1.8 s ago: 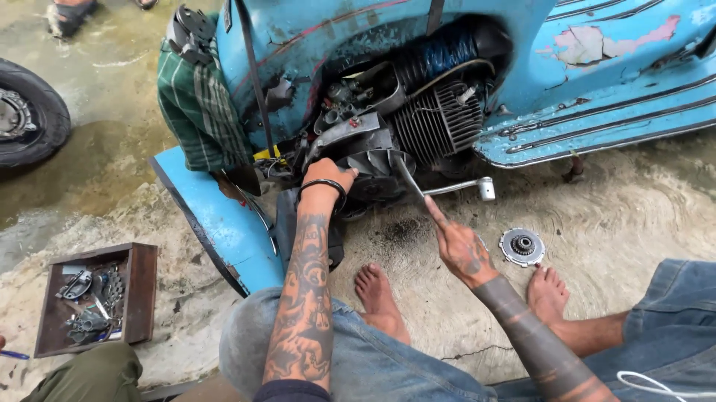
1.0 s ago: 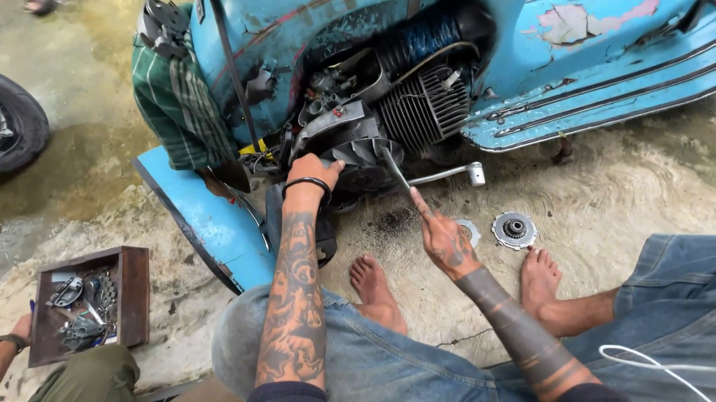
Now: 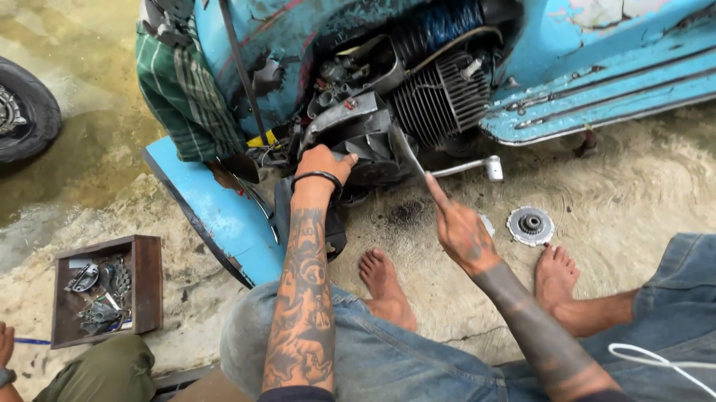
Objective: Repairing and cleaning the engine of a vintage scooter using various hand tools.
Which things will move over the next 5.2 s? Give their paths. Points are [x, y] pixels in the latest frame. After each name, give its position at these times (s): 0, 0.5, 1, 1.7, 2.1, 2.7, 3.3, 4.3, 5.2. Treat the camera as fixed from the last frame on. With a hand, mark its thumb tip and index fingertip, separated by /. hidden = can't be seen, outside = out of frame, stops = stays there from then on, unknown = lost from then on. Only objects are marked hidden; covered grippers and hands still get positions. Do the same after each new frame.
wire brush with red handle: [422, 171] [416, 171] [421, 183] [419, 168] [423, 169] [459, 233] [647, 86] [607, 126] [611, 131]
left hand: [356, 158]/[331, 164] [352, 157]/[331, 162] [352, 160]/[333, 164] [348, 163]/[331, 167] [350, 158]/[326, 162] [351, 158]/[329, 162] [466, 175]/[456, 168] [518, 202]/[524, 199] [510, 204]/[516, 195]
right hand: [440, 210]/[428, 177] [430, 208]/[424, 175] [440, 222]/[427, 187] [439, 204]/[423, 169] [441, 205]/[424, 170] [479, 260]/[462, 234] [612, 147]/[598, 135] [565, 156]/[563, 174] [560, 160]/[545, 171]

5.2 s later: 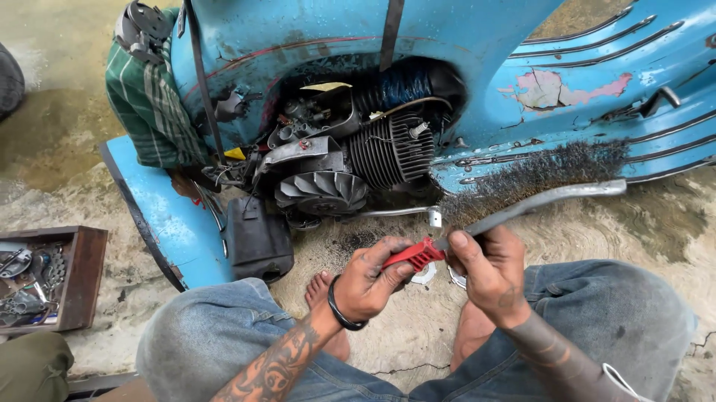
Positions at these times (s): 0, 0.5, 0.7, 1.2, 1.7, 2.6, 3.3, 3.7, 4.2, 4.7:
wire brush with red handle: [498, 217] [435, 172] [444, 189] [397, 233] [396, 251] [408, 168] [406, 234] [430, 171] [433, 211] [404, 216]
left hand: [412, 265]/[420, 256] [399, 237]/[415, 240] [402, 243]/[406, 235] [297, 213]/[277, 194] [283, 204]/[261, 196] [289, 211]/[271, 199] [306, 224]/[290, 204] [319, 231]/[306, 207] [344, 216]/[322, 169] [356, 228]/[330, 174]
right hand: [460, 233]/[449, 239] [421, 230]/[408, 214] [415, 233]/[408, 211] [383, 272]/[393, 252] [399, 278]/[400, 269] [409, 187]/[401, 206] [404, 251]/[397, 284] [435, 187]/[409, 213] [434, 227]/[408, 246] [406, 236]/[397, 265]

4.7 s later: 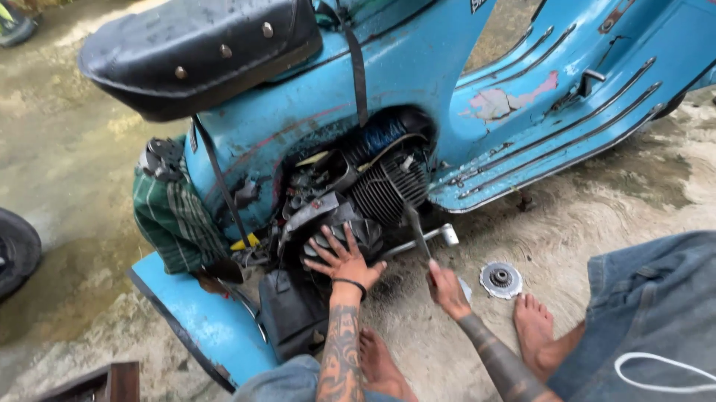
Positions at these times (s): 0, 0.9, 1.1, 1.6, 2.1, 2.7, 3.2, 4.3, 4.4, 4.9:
wire brush with red handle: [422, 242] [432, 204] [417, 232] [393, 181] [408, 228] [418, 240] [437, 268] [412, 238] [430, 261] [399, 229]
right hand: [430, 260]/[432, 291] [437, 227]/[427, 257] [423, 254]/[417, 273] [403, 201]/[406, 235] [417, 250]/[423, 280] [429, 259]/[438, 287] [444, 289]/[454, 319] [419, 256]/[430, 288] [440, 282]/[452, 312] [407, 246]/[417, 277]

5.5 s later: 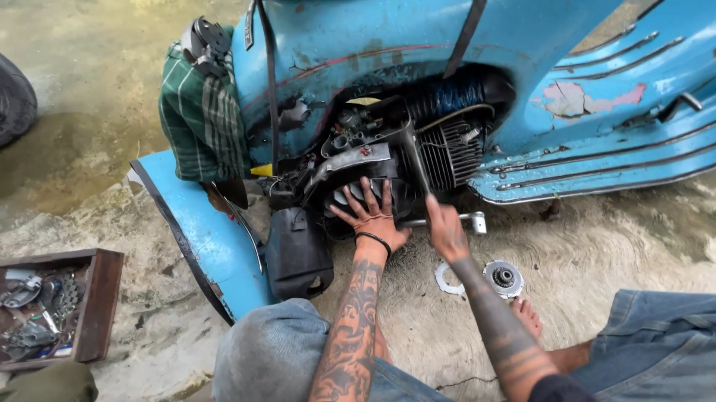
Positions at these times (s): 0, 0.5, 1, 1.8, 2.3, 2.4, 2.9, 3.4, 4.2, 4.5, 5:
wire brush with red handle: [424, 179] [422, 152] [444, 176] [439, 169] [450, 146] [449, 158] [466, 142] [467, 189] [481, 195] [462, 217] [457, 176]
right hand: [430, 198]/[432, 234] [431, 172]/[428, 206] [447, 196]/[441, 232] [447, 191]/[441, 228] [454, 168]/[451, 210] [458, 179]/[452, 221] [470, 161]/[462, 203] [473, 211]/[470, 246] [480, 216]/[463, 247] [463, 238]/[453, 270] [462, 199]/[448, 231]

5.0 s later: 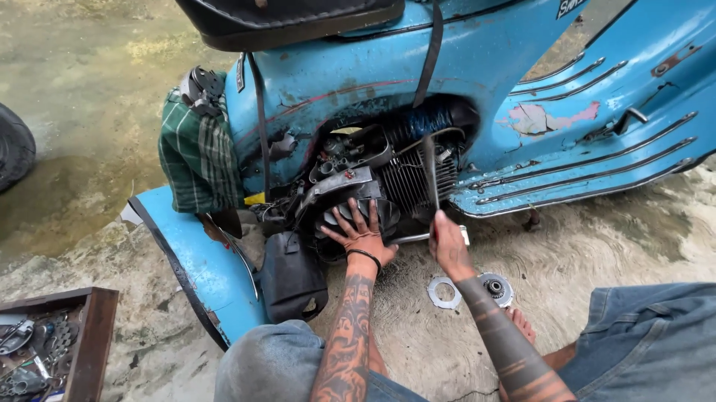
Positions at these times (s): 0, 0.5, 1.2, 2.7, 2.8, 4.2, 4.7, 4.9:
wire brush with red handle: [434, 192] [431, 197] [413, 200] [437, 274] [437, 271] [440, 232] [444, 276] [433, 204]
left hand: [396, 246]/[373, 200] [396, 245]/[371, 198] [397, 247]/[372, 199] [381, 248]/[372, 197] [381, 247]/[371, 197] [389, 253]/[371, 200] stops
right hand: [440, 213]/[430, 244] [433, 219]/[426, 243] [418, 220]/[416, 252] [439, 295]/[439, 319] [441, 289]/[444, 319] [442, 248]/[436, 280] [449, 292]/[453, 319] [435, 222]/[432, 249]

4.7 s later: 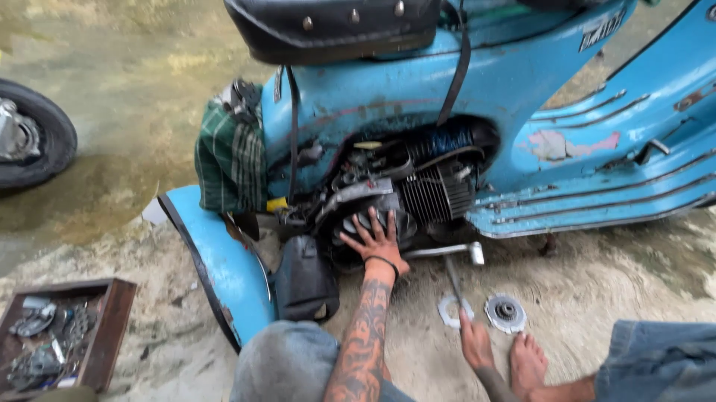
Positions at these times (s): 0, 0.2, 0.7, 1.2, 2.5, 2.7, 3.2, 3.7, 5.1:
wire brush with red handle: [458, 294] [451, 220] [467, 274] [458, 302] [457, 300] [458, 253] [464, 310] [443, 264] [451, 296]
left hand: [408, 267]/[390, 211] [408, 266]/[390, 211] [408, 267]/[390, 211] [411, 266]/[391, 211] [408, 266]/[392, 210] [393, 239]/[394, 206] [390, 236]/[397, 206] [408, 263]/[392, 209] [408, 265]/[390, 209]
right hand: [463, 310]/[466, 338] [452, 238]/[448, 264] [470, 293]/[466, 311] [464, 321]/[461, 356] [463, 319]/[471, 347] [462, 268]/[454, 302] [468, 326]/[466, 353] [448, 281]/[447, 308] [457, 314]/[461, 338]

